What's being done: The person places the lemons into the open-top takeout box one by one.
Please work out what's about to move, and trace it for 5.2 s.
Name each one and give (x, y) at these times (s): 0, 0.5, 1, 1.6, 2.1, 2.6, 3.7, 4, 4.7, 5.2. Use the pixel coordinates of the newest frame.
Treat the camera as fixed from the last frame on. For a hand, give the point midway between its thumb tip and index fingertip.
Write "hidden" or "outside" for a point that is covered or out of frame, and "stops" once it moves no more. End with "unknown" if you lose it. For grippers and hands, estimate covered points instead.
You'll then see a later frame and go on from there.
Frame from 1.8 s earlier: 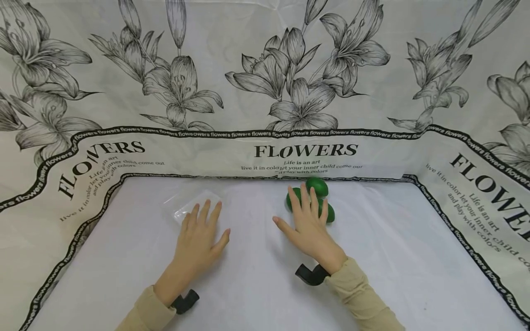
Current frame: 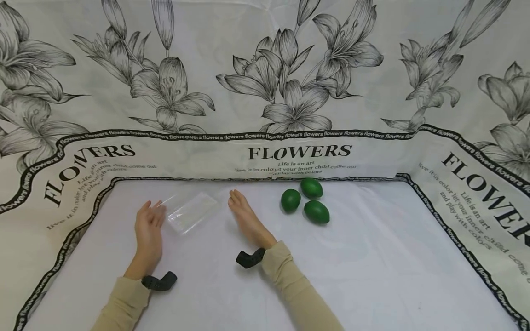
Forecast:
clear plastic takeout box: (190, 208) (190, 208) (193, 209) (197, 210) (199, 211) (204, 211) (214, 211) (219, 211) (232, 211) (239, 211)
left hand: (160, 204) (165, 205) (170, 205) (173, 205) (177, 206) (184, 207) (196, 210) (202, 211) (218, 217) (229, 220)

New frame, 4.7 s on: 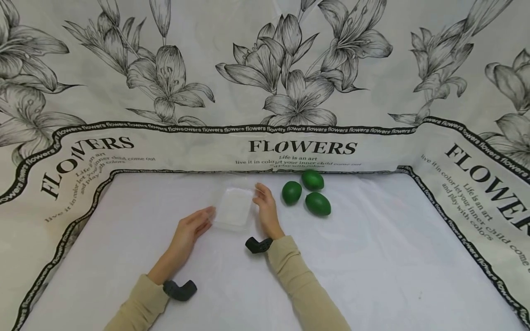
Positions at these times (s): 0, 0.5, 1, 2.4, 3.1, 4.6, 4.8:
left hand: (219, 210) (230, 214) (233, 213) (228, 197) (236, 207) stops

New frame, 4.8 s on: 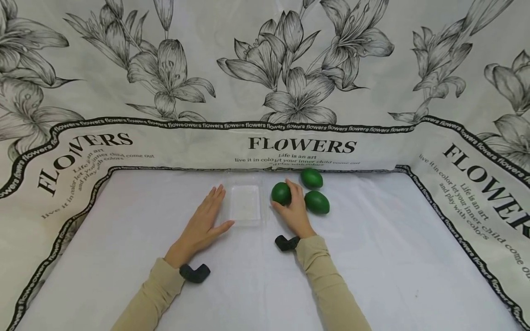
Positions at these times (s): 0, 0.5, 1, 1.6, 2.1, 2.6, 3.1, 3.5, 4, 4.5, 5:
green lemon: (281, 193) (281, 192) (279, 180) (248, 180) (242, 186) stops
right hand: (287, 190) (288, 188) (287, 177) (253, 176) (248, 183) (247, 184) (246, 187) (245, 186) (248, 186) (277, 172) (319, 179)

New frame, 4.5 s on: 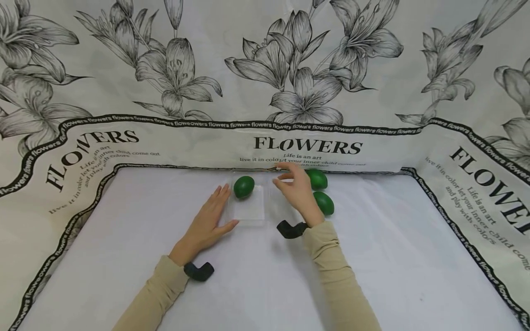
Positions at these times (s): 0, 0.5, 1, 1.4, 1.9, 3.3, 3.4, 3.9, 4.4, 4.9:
green lemon: (324, 204) (324, 204) (320, 205) (319, 204) (316, 204) (309, 205) (308, 202) (295, 190) (275, 182) (259, 190)
right hand: (282, 173) (324, 180) (324, 198) (324, 202) (321, 203) (314, 204) (312, 202) (300, 189) (280, 182) (263, 190)

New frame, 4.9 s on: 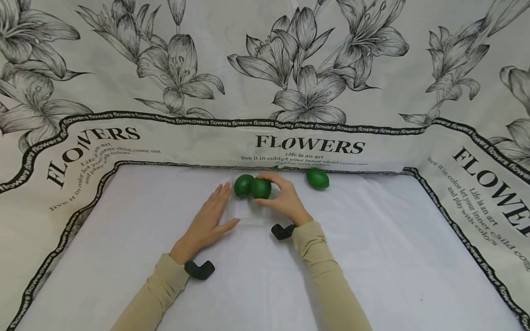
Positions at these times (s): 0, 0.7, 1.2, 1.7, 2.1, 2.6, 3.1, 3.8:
right hand: (265, 189) (262, 196) (261, 196) (264, 191) (272, 186) (296, 177) (314, 177) (325, 178)

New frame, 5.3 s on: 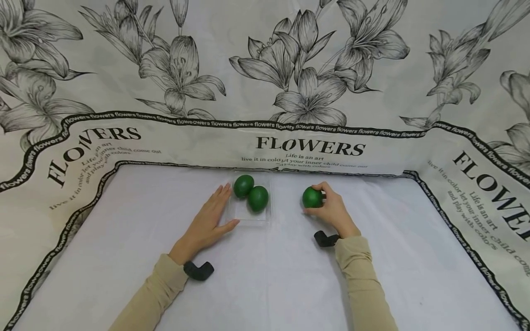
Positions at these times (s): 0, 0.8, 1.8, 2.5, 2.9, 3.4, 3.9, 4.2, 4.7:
green lemon: (313, 198) (307, 189) (268, 188) (245, 204) (241, 208) stops
right hand: (316, 199) (311, 190) (273, 190) (250, 206) stops

